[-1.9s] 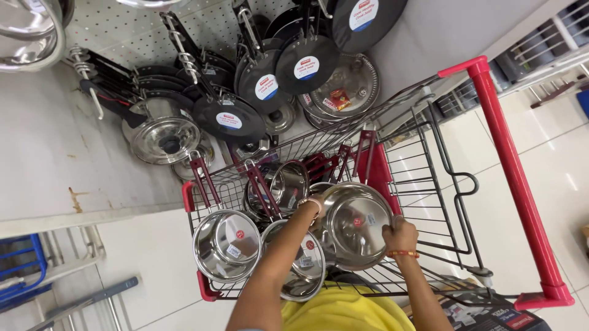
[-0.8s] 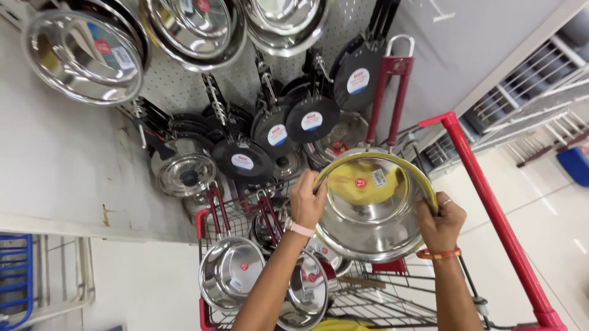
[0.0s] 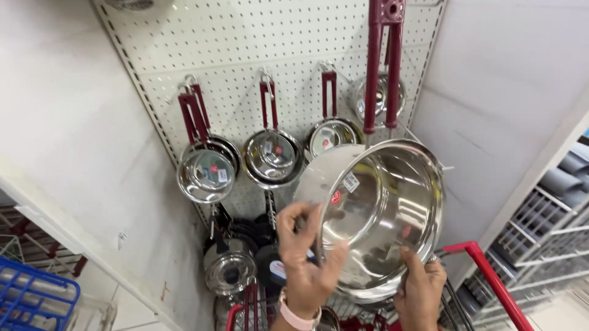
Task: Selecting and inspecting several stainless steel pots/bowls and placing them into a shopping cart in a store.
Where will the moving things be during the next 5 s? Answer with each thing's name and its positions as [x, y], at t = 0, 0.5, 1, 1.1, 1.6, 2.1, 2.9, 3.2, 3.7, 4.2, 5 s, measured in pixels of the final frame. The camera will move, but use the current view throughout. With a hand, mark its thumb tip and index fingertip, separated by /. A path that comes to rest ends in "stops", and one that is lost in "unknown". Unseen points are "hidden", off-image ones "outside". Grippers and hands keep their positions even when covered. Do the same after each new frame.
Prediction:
large steel saucepan with maroon handle: [373, 221] [190, 19] outside outside outside outside outside outside outside stops
left hand: [341, 242]/[320, 204] [292, 160]/[279, 133] [244, 9]/[239, 1] [240, 1]/outside outside outside outside outside [244, 70]/[231, 69] [261, 261]/[258, 250] outside
right hand: [405, 251]/[404, 248] [353, 148]/[389, 125] [289, 21]/[310, 4] [284, 11]/outside outside [268, 1]/outside [270, 3]/outside [277, 2]/outside [275, 77]/[280, 57] [298, 239]/[297, 236] outside

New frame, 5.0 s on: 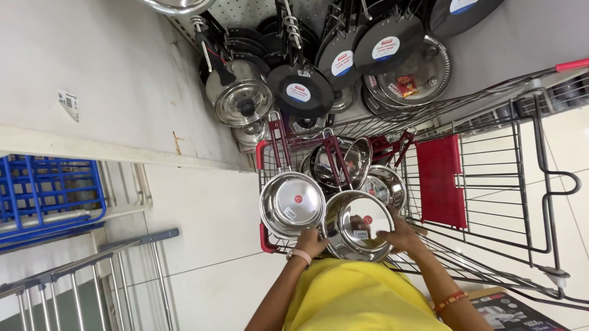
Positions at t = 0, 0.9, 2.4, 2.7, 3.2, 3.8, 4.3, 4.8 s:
steel saucepan with maroon handle: [359, 226] [398, 199] hidden hidden hidden hidden hidden hidden
left hand: [329, 238]/[322, 238] [352, 213]/[341, 182] unknown
right hand: [373, 231]/[385, 202] [423, 209]/[429, 182] unknown

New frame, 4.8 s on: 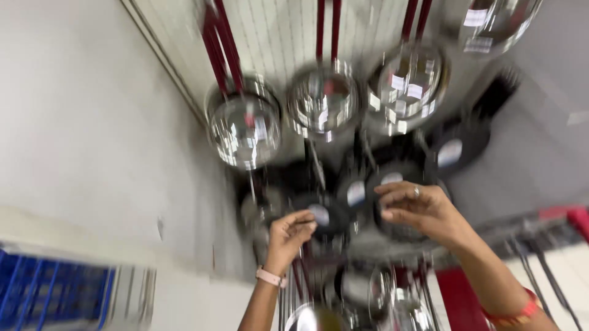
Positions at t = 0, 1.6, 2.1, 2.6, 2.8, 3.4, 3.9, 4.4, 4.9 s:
steel saucepan with maroon handle: [313, 320] outside [371, 318] outside hidden hidden hidden hidden hidden
left hand: [312, 228]/[310, 214] outside/[299, 321] unknown
right hand: [387, 213]/[382, 202] outside unknown

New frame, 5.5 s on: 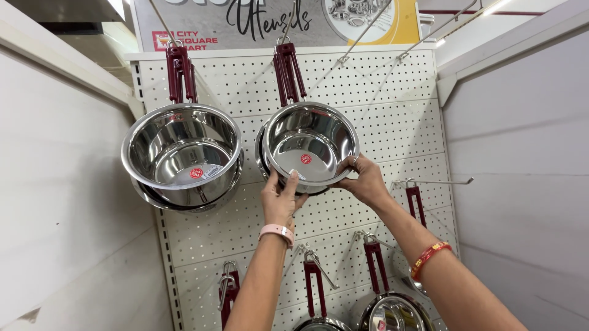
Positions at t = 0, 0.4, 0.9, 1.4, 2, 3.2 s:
left hand: [297, 172]/[281, 160] [301, 188]/[279, 174] [305, 234]/[284, 222] outside outside outside
right hand: [331, 187]/[339, 174] [329, 198]/[333, 166] [349, 234]/[354, 191] outside outside outside

